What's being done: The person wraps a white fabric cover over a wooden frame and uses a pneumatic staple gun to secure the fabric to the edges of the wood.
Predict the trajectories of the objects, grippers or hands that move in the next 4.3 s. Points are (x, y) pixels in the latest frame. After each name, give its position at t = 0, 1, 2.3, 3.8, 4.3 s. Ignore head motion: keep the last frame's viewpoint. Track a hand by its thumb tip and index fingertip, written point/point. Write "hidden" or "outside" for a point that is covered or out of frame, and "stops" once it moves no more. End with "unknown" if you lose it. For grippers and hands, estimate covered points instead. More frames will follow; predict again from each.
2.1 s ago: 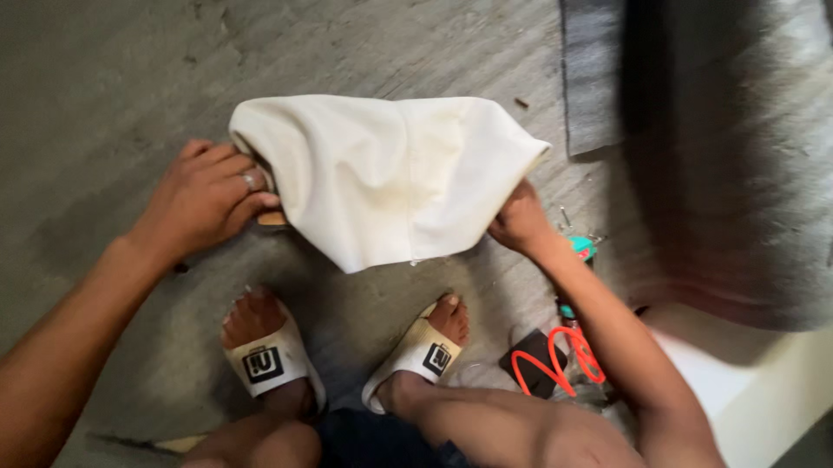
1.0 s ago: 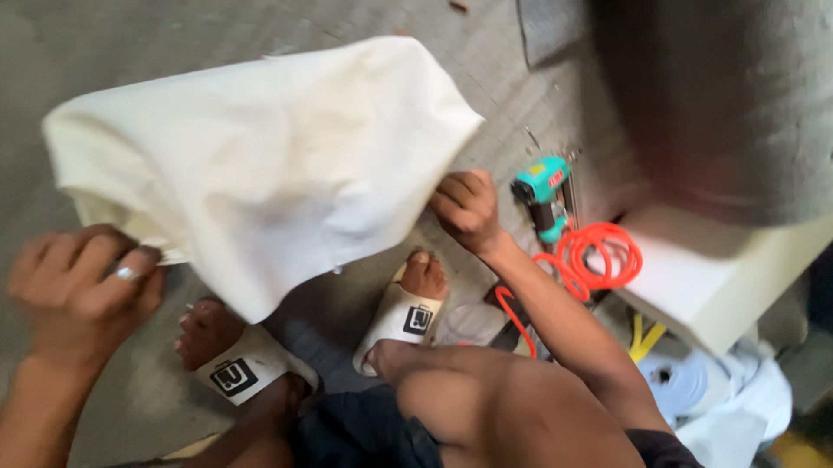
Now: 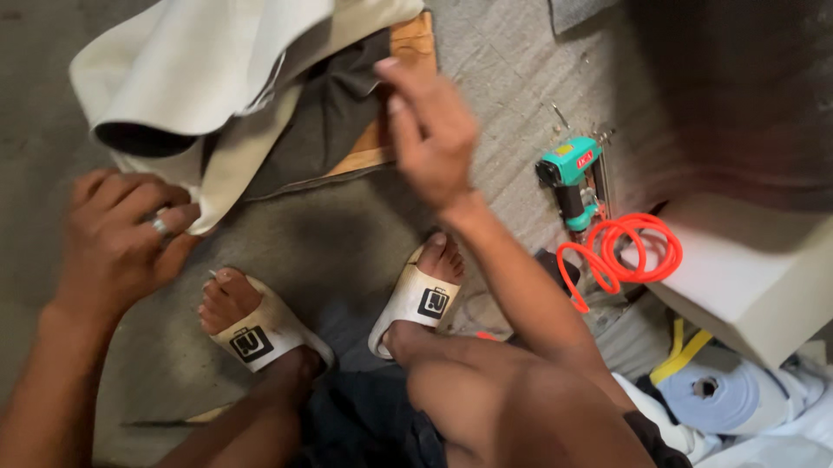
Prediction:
white fabric cover: (221, 85) (217, 93) (226, 113) (285, 163) (299, 166)
left hand: (193, 227)/(188, 217) (142, 257)/(104, 203) (182, 229)/(156, 207) (184, 227)/(176, 230) (192, 210)/(179, 206)
right hand: (398, 100)/(388, 66) (297, 99)/(277, 66) (343, 105)/(338, 106) (449, 195)/(446, 198) (456, 183)/(453, 177)

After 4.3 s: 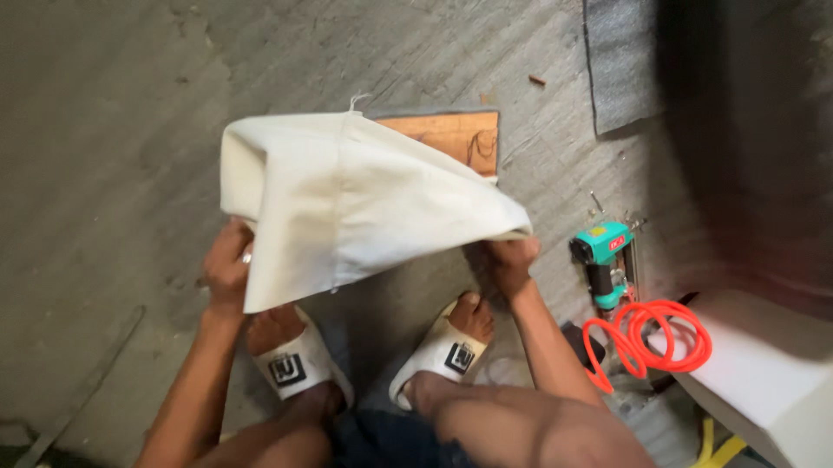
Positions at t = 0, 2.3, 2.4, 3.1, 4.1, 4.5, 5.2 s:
white fabric cover: (358, 202) (389, 235) (393, 229) (398, 233) (403, 147) (407, 175) (387, 174)
wooden box frame with grey padding: (429, 140) hidden hidden hidden hidden (369, 80) (357, 64)
left hand: (266, 228)/(256, 224) (498, 143)/(497, 141) (498, 142)/(499, 140) (503, 138)/(493, 132) (241, 148)/(259, 159) (228, 138)/(277, 167) (232, 133)/(242, 171)
right hand: (485, 231)/(484, 225) (520, 160)/(521, 161) (521, 160)/(520, 161) (521, 148)/(508, 159) (524, 154)/(529, 132) (506, 160)/(503, 143) (511, 151)/(496, 142)

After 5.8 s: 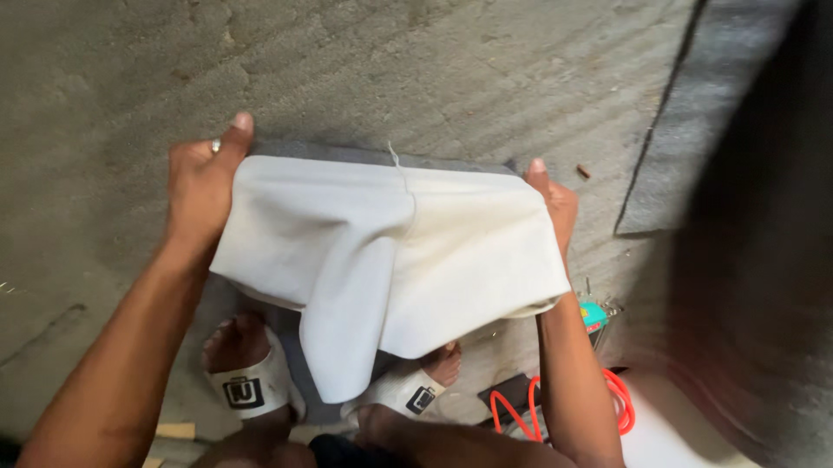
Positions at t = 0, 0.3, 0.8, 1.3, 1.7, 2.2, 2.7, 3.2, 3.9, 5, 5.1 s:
white fabric cover: (391, 254) (393, 270) (392, 246) (381, 324) (452, 326) (474, 255) (507, 333) (428, 336) (399, 334) (196, 312) (219, 321)
wooden box frame with grey padding: (384, 156) (384, 172) (379, 210) (372, 254) (385, 247) (378, 362) (391, 441) (333, 440) outside hidden hidden
left hand: (245, 121)/(239, 184) (243, 132)/(230, 188) (220, 92)/(216, 154) (154, 216)/(240, 217) (269, 329)/(298, 315) (321, 338)/(353, 244) (328, 406)/(338, 332) (279, 351)/(294, 344) outside/(259, 459) outside outside
right hand: (534, 167)/(524, 213) (543, 169)/(532, 217) (542, 166)/(522, 213) (571, 252)/(548, 249) (586, 180)/(579, 185) (570, 372)/(553, 289) (475, 463)/(493, 467) (409, 452)/(415, 462) outside (397, 409)/(434, 384) (404, 401)/(439, 381)

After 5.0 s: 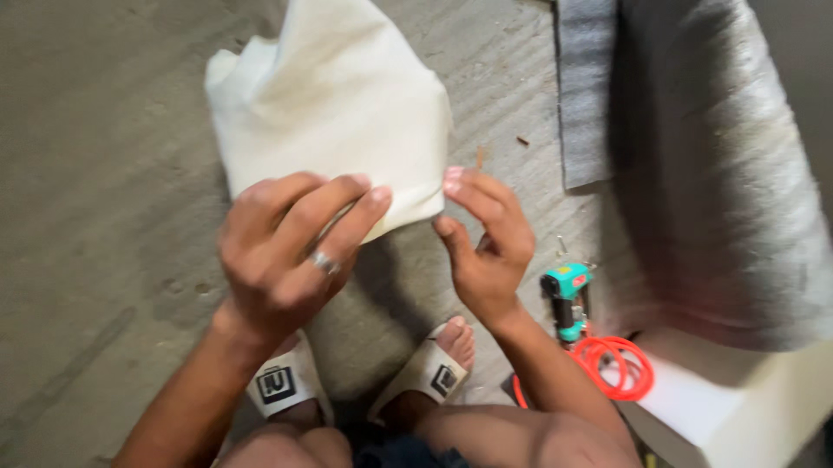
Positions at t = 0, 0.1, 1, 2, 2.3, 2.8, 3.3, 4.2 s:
white fabric cover: (336, 117) (345, 122) (384, 155) (338, 231) (351, 256) (454, 112) (418, 104) (415, 102)
wooden box frame with grey padding: hidden hidden (425, 276) (445, 226) (399, 178) (503, 204) (469, 250) (422, 240)
left hand: (361, 215)/(376, 205) (375, 204)/(390, 197) (406, 250)/(394, 261) (232, 225)/(289, 232) (340, 262)/(348, 247) (369, 121)/(381, 115) (436, 246)/(404, 211) (403, 176)/(390, 210)
right hand: (436, 219)/(453, 193) (439, 214)/(455, 187) (430, 269)/(455, 249) (455, 222)/(410, 221) (448, 231)/(438, 166) (461, 295)/(482, 274) (467, 216)/(459, 187) (439, 180)/(463, 219)

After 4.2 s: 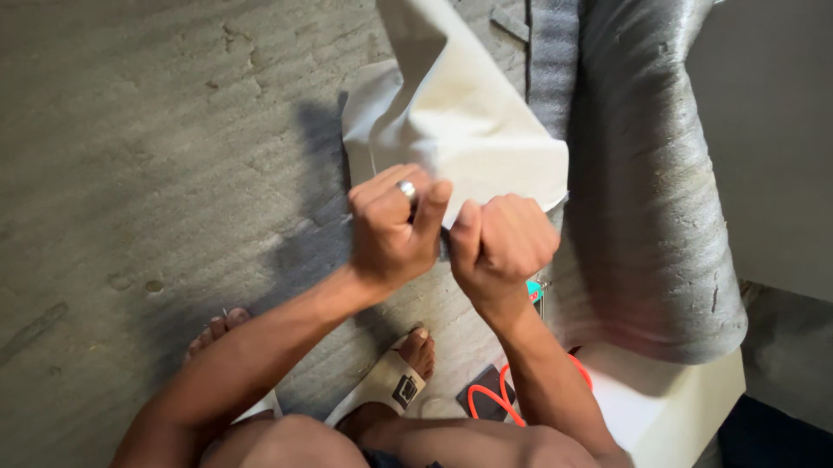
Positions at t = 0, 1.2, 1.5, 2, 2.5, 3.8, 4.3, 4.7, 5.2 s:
white fabric cover: (456, 124) (442, 150) (448, 169) (453, 173) (430, 123) (445, 146) (390, 136) (357, 131) (372, 104)
wooden box frame with grey padding: (446, 244) (450, 277) (447, 290) (461, 255) (477, 216) hidden hidden hidden hidden
left hand: (448, 184)/(415, 216) (432, 279)/(428, 239) (419, 273)/(425, 270) (374, 244)/(361, 260) (492, 226)/(474, 182) (467, 224)/(471, 231) (462, 236)/(466, 241) (459, 275)/(455, 268) (346, 157)/(314, 130)
right hand: (466, 193)/(480, 229) (460, 295)/(467, 249) (456, 285)/(475, 279) (446, 270)/(465, 261) (488, 210)/(495, 180) (466, 260)/(501, 240) (463, 219)/(499, 215) (435, 219)/(461, 236) (449, 218)/(468, 207)

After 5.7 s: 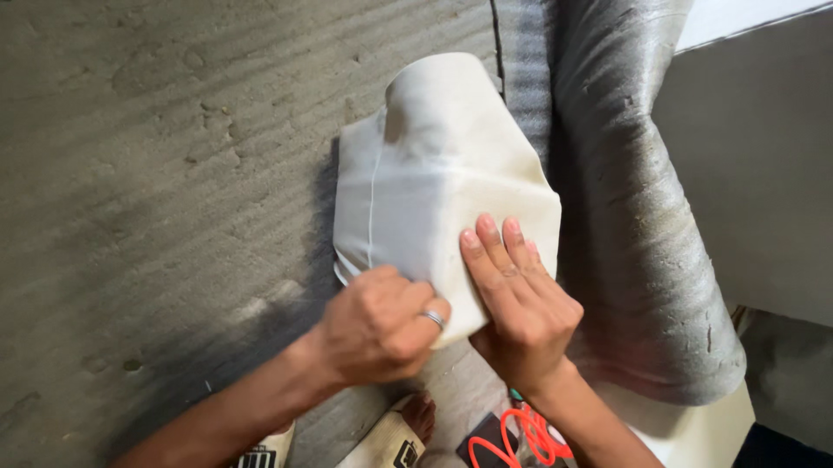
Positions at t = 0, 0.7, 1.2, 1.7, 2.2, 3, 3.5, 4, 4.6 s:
white fabric cover: (442, 202) (435, 201) (430, 245) (428, 266) (474, 277) (479, 297) (456, 292) (260, 273) (204, 188)
left hand: (430, 323)/(420, 320) (393, 208)/(367, 178) (415, 151)/(415, 167) (394, 143)/(408, 173) (454, 225)/(450, 198) (479, 232)/(441, 257) (442, 207)/(413, 218) (82, 239)/(99, 218) (108, 286)/(114, 269)
right hand: (499, 282)/(471, 228) (459, 282)/(448, 253) (448, 314)/(433, 281) (471, 356)/(477, 280) (575, 237)/(508, 208) (505, 241)/(487, 253) (575, 210)/(524, 211) (436, 287)/(434, 252) (347, 189)/(373, 158)

